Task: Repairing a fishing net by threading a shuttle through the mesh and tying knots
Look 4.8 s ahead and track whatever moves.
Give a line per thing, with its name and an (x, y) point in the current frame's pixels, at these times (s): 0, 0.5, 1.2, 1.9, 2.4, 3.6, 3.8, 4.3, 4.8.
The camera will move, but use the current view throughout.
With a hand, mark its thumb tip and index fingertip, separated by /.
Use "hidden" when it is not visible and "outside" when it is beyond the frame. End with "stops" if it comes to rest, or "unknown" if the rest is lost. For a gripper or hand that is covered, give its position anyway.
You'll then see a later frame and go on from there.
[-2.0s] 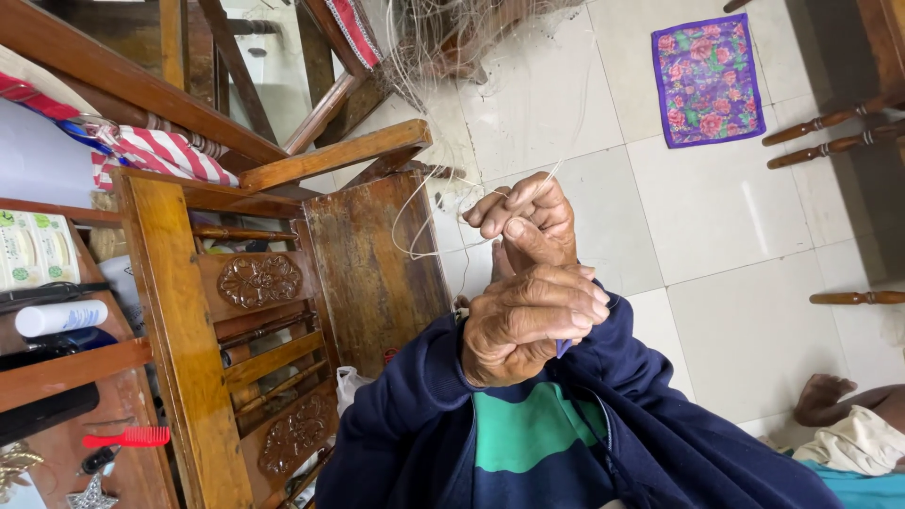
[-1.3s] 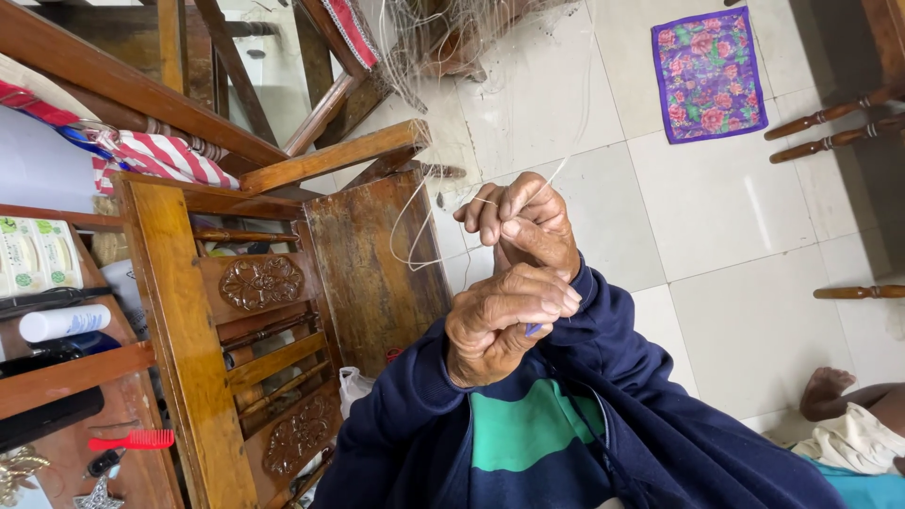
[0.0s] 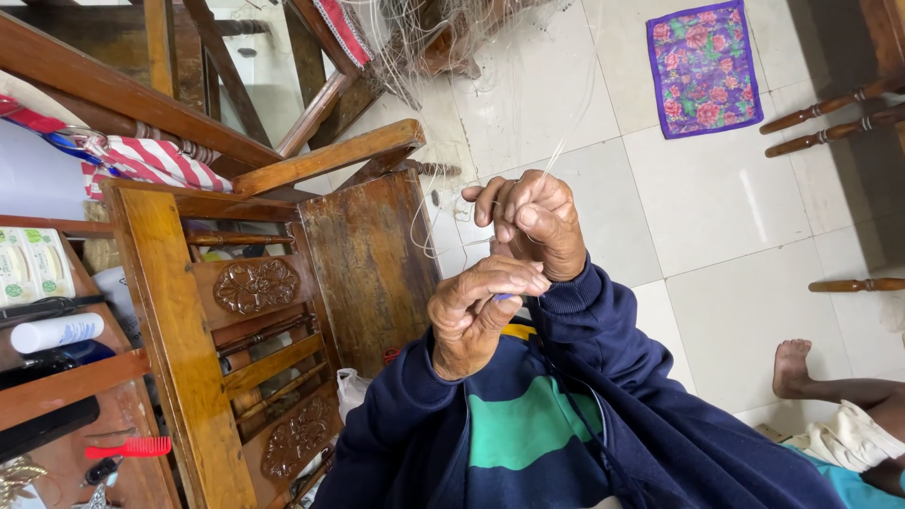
blue netting shuttle: (502, 297) (391, 274) (411, 281) (426, 270) (481, 200) (508, 189) (517, 190) (521, 206) (572, 254)
clear nylon fishing net: (549, 167) (545, 168) (557, 154) (563, 146) (541, 159) (531, 157) (525, 161) stops
left hand: (519, 301)/(525, 287) (361, 308)/(362, 290) (390, 277)/(411, 275) (430, 293)/(424, 262) (469, 212)/(477, 184) (496, 191)/(500, 183) (499, 186)/(512, 187) (516, 209)/(527, 193) (560, 230)/(578, 228)
right hand: (525, 216)/(514, 222) (515, 211)/(509, 219) (525, 193)/(521, 203) (527, 181)/(527, 189) (519, 201)/(521, 211) (522, 208)/(519, 220) (521, 208)/(520, 220) (523, 207)/(511, 209) (518, 212)/(515, 215)

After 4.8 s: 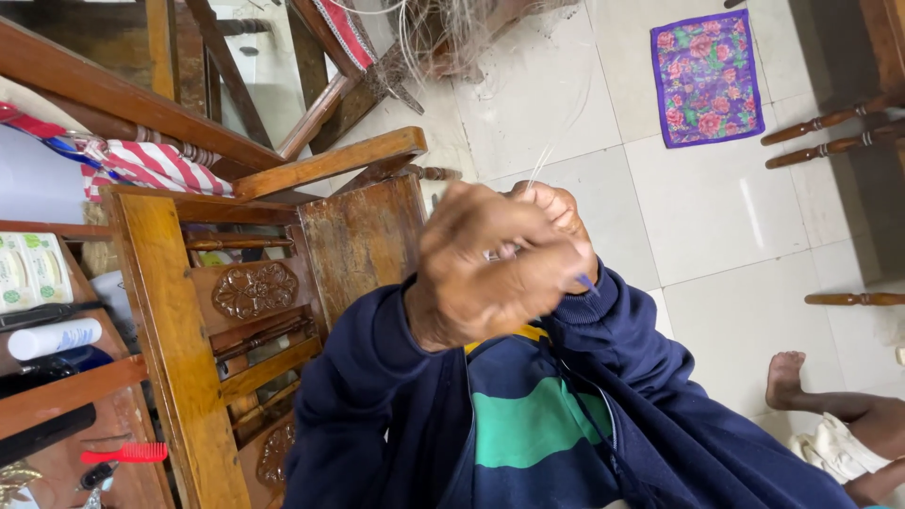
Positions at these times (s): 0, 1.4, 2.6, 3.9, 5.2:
blue netting shuttle: (581, 280) hidden (528, 259) (407, 360) (446, 362)
clear nylon fishing net: (533, 177) (571, 174) (560, 174) (540, 175) (538, 177)
left hand: (569, 254)/(587, 254) (510, 268)/(498, 280) (524, 262)/(527, 238) (403, 358)/(419, 350) (465, 361)/(464, 346)
right hand: (524, 225)/(521, 228) (550, 212)/(551, 224) (533, 217)/(530, 226) (506, 210)/(505, 219) (505, 213)/(495, 225)

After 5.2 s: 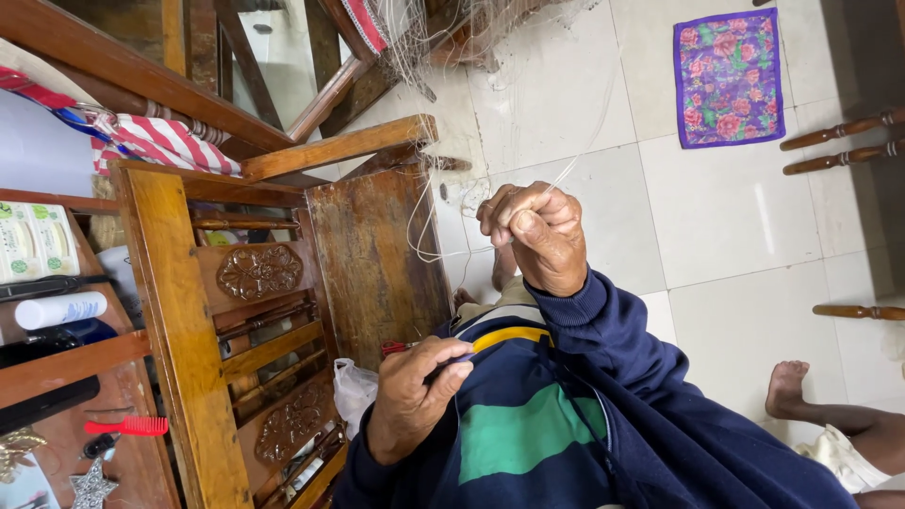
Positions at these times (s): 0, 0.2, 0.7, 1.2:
blue netting shuttle: (450, 362) (458, 355) (466, 336) (441, 327)
left hand: (468, 362)/(469, 347) (481, 357)/(476, 343) (478, 336)/(477, 324) (456, 326)/(456, 317)

